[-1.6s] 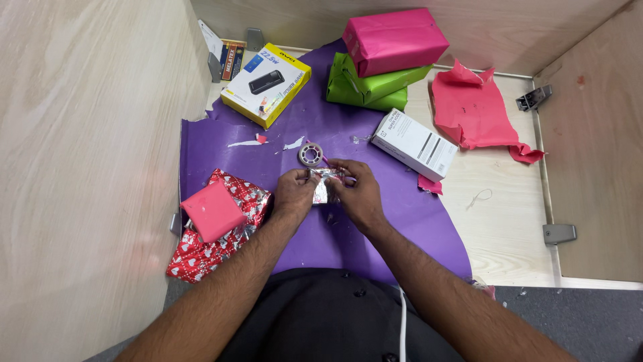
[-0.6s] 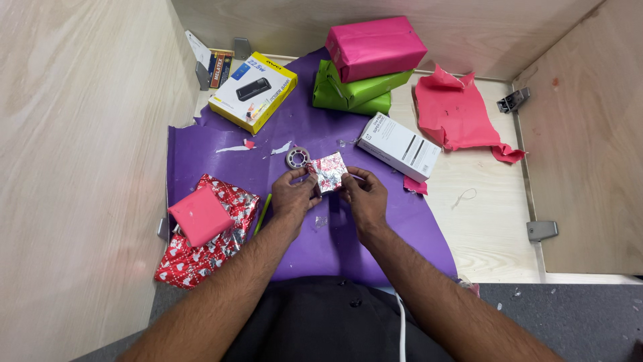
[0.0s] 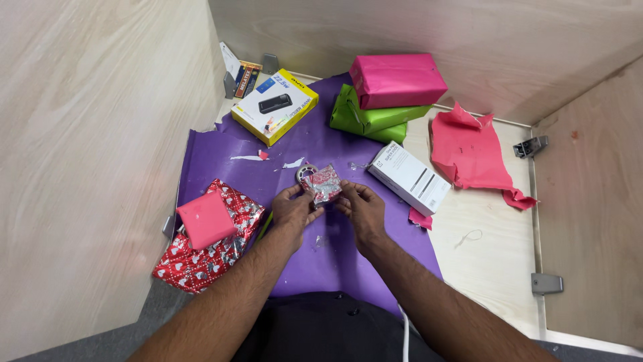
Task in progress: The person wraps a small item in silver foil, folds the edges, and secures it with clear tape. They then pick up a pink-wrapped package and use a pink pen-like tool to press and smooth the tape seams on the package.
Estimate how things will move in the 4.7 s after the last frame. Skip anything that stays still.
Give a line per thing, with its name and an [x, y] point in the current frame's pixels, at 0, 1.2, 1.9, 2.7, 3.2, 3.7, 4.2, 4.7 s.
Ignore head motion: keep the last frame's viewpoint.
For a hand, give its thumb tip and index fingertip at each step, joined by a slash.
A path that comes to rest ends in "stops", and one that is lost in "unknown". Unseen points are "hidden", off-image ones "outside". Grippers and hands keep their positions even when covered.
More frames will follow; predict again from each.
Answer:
small silver foil-wrapped item: [323, 185] [338, 181] [336, 186] [358, 179] [333, 188] [326, 185] [312, 175] [269, 174]
small coral-pink wrapped box: [206, 219] [206, 219] [206, 219] [206, 219] [206, 219] [206, 219] [203, 184] [216, 188]
left hand: [313, 191]/[305, 185] [327, 189]/[315, 188] [330, 190]/[316, 180] [321, 193]/[326, 194] [317, 178]/[311, 177] [267, 225]/[266, 189] [273, 191]/[259, 164] [241, 205]/[210, 165]
right hand: [345, 184]/[343, 187] [350, 185]/[352, 167] [347, 185]/[348, 173] [368, 183]/[374, 183] [343, 189]/[348, 182] [343, 177]/[346, 175] [324, 178]/[334, 162] [285, 172]/[288, 172]

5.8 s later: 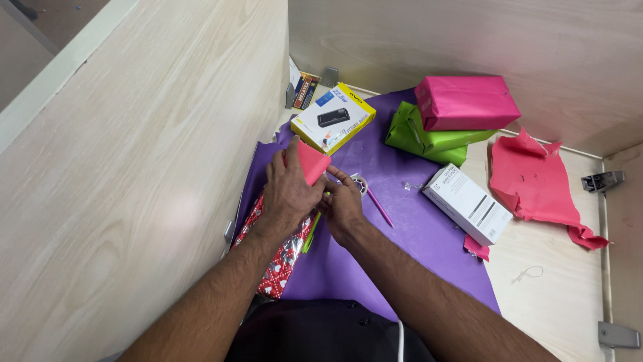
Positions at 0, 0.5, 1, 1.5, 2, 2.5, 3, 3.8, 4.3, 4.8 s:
small coral-pink wrapped box: [308, 163] [296, 145] [290, 134] [288, 147] [297, 160] [306, 168] [295, 169] stops
red heart-patterned foil package: [277, 244] [277, 244] [269, 228] [275, 231] [314, 185] [304, 190] stops
large magenta wrapped package: [466, 103] [466, 103] [466, 103] [466, 103] [466, 103] [466, 103] [466, 103] [447, 151] [427, 188] [427, 179]
pink pen-like tool: [379, 206] [379, 206] [379, 206] [379, 206] [379, 206] [384, 203] [398, 195] [470, 194] [456, 199] [453, 194]
left hand: [323, 183]/[295, 137] [323, 172]/[282, 122] [302, 166]/[283, 105] [298, 176]/[280, 118] [305, 187]/[293, 132] [325, 192]/[296, 137] [379, 160]/[363, 108] [403, 193]/[376, 139] [406, 231]/[374, 166] [415, 191]/[376, 137]
right hand: [327, 186]/[329, 176] [318, 182]/[324, 157] [269, 262]/[274, 216] [278, 248]/[289, 199] [308, 236]/[302, 210] [387, 211]/[388, 207] [396, 213]/[394, 208] [458, 193]/[445, 188] [410, 190]/[429, 177] [438, 187]/[426, 180]

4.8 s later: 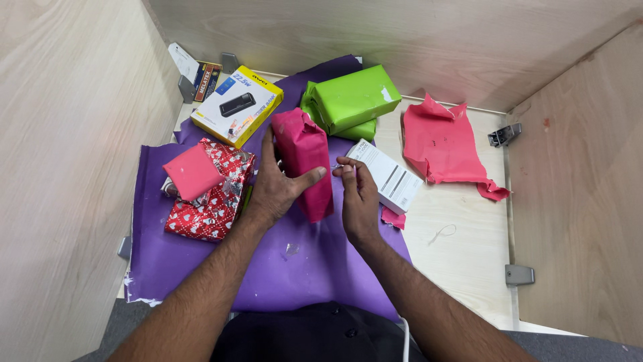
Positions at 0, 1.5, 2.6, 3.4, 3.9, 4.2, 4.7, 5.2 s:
large magenta wrapped package: [303, 164] [300, 199] [291, 214] [288, 212] stops
pink pen-like tool: [355, 173] [383, 197] [335, 195] [330, 199] [325, 196] [315, 193] [325, 195] [325, 196]
white cardboard box: [385, 176] [395, 167] [389, 163] stops
left hand: [322, 175]/[276, 123] [287, 193]/[279, 180] [305, 182]/[300, 159] [319, 224]/[287, 164] stops
right hand: [348, 167]/[338, 161] [377, 192]/[383, 185] [330, 194]/[330, 186] [327, 202]/[326, 195] [323, 200]/[323, 192] [314, 198]/[313, 189] [323, 201]/[326, 193] [323, 198]/[323, 191]

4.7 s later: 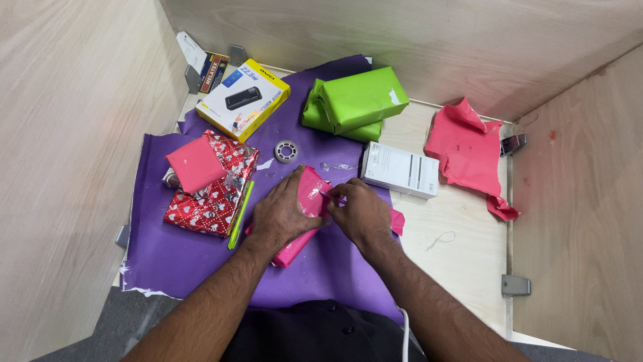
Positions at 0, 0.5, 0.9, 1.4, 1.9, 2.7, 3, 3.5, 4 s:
pink pen-like tool: [333, 199] [333, 200] [331, 202] [329, 204] [348, 198] [371, 210] [371, 210] hidden hidden
left hand: [326, 227]/[297, 165] [324, 227]/[298, 165] [324, 225]/[297, 165] [325, 222]/[298, 166] [327, 227]/[297, 165] [322, 226]/[298, 166] [329, 230]/[297, 168] [327, 234]/[299, 168] [323, 235]/[317, 175]
right hand: [329, 204]/[332, 196] [329, 201]/[330, 194] [327, 204]/[327, 196] [326, 207]/[324, 199] [345, 199]/[344, 190] [315, 199]/[321, 197] [331, 184]/[332, 185] [352, 172]/[348, 177] [358, 176]/[346, 183]

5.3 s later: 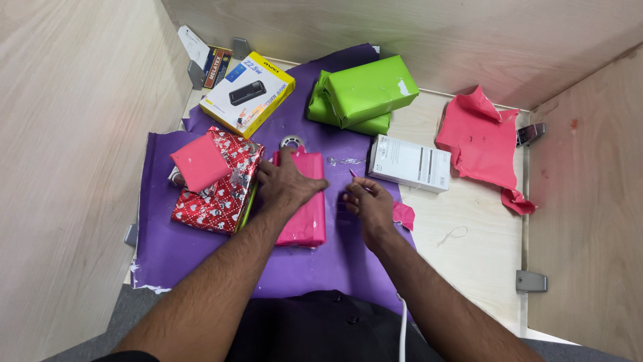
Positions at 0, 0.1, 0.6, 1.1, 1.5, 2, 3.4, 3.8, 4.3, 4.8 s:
large magenta wrapped package: [299, 199] [299, 192] [309, 186] [314, 189] [318, 186] [319, 183] [312, 189] stops
pink pen-like tool: [358, 179] [379, 201] [379, 201] [379, 201] hidden hidden [373, 193] [355, 201] [345, 201] [339, 200]
left hand: [328, 187]/[288, 148] [325, 177]/[279, 144] [304, 159]/[284, 159] [315, 165]/[300, 167] [323, 165]/[293, 161] [330, 164]/[294, 161] [302, 167]/[277, 161] [328, 193]/[298, 151] [335, 199]/[302, 151] [337, 206]/[303, 151]
right hand: [354, 186]/[355, 182] [339, 187]/[338, 186] [343, 187]/[335, 187] [328, 181]/[332, 178] [330, 179]/[336, 179] [338, 174]/[342, 177] [376, 202]/[382, 195] [359, 209]/[360, 198] [343, 200]/[347, 198] [344, 197]/[350, 198]

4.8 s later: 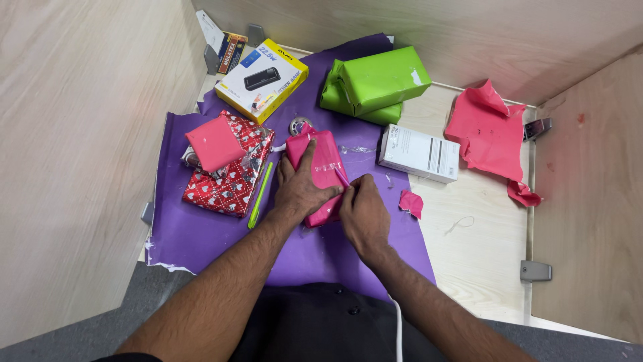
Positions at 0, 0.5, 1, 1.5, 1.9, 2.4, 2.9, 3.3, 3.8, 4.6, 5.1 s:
pink pen-like tool: [347, 185] [345, 182] [345, 182] [343, 182] [343, 181] [341, 183] [339, 180] [337, 180] [335, 180] [331, 180] hidden
right hand: [349, 185]/[356, 186] [347, 180]/[354, 184] [350, 183]/[354, 186] [347, 185]/[353, 185] [346, 185]/[351, 184] [344, 185]/[350, 185] [343, 182]/[349, 183] [343, 183]/[348, 185] [321, 182]/[325, 177] [337, 182]/[343, 185] [322, 182]/[329, 183]

